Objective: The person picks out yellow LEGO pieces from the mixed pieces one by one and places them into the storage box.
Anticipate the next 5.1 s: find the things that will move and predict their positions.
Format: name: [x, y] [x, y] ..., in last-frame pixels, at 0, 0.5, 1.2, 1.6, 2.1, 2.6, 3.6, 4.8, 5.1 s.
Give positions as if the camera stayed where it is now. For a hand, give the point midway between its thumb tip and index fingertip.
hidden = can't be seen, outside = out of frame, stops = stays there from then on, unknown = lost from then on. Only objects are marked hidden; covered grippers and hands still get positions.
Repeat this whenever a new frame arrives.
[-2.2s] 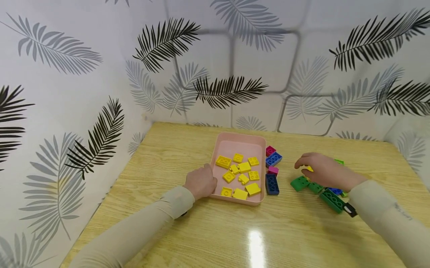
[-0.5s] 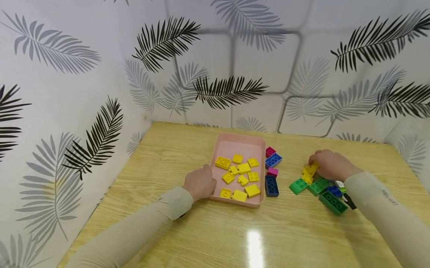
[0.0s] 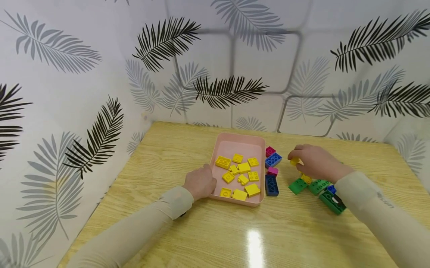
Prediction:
small yellow LEGO brick: [295, 161] [261, 166] [238, 181] [235, 183] stops
square yellow LEGO brick: [309, 171] [309, 171] [309, 171] [309, 171] [309, 171] [309, 171] [308, 171] [278, 157] [267, 154]
right hand: [287, 162] [257, 167] [233, 181] [233, 181] [249, 176] [278, 168] [299, 170] [271, 159] [260, 156]

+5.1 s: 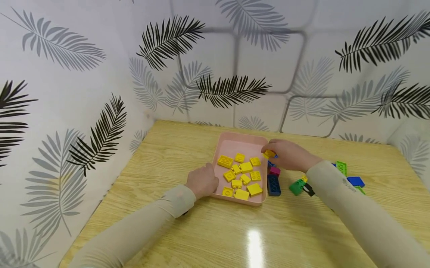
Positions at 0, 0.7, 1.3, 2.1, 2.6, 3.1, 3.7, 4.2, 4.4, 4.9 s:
square yellow LEGO brick: [269, 153] [255, 152] [260, 154] [260, 154] [260, 154] [260, 154] [260, 154] [260, 154] hidden hidden
yellow LEGO brick: [304, 179] [304, 179] [304, 179] [304, 179] [306, 179] [305, 179] [301, 169] [270, 163] [259, 158] [250, 153]
right hand: [262, 156] [249, 154] [257, 152] [291, 169] [297, 178] [295, 178] [290, 169] [262, 163] [253, 159] [246, 154]

